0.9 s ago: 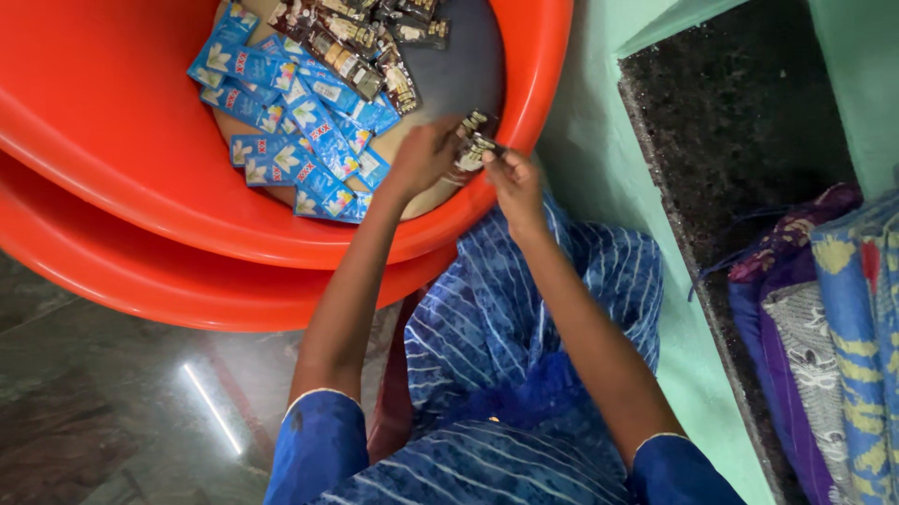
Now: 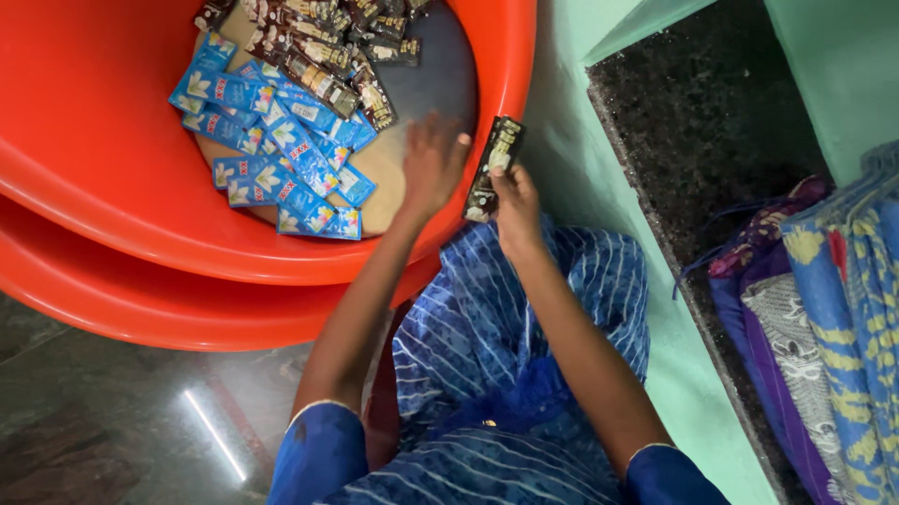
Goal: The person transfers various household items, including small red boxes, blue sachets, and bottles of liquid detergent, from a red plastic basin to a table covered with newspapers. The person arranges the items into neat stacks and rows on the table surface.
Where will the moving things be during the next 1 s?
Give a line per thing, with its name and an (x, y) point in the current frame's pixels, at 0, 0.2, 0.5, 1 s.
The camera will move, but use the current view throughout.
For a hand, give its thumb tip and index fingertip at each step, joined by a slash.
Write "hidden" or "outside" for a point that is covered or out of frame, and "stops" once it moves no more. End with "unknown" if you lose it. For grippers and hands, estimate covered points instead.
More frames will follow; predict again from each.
stack of dark brown sachets: (493, 168) (494, 171) (492, 177) (515, 156)
dark brown sachet: (372, 97) (370, 91) (387, 113) (511, 158)
left hand: (463, 142)/(452, 121) (428, 130)/(397, 98) (414, 156)/(416, 133) (508, 203)/(520, 185)
right hand: (496, 169)/(491, 163) (498, 172)/(494, 163) (497, 174)/(491, 175) (514, 175)/(508, 172)

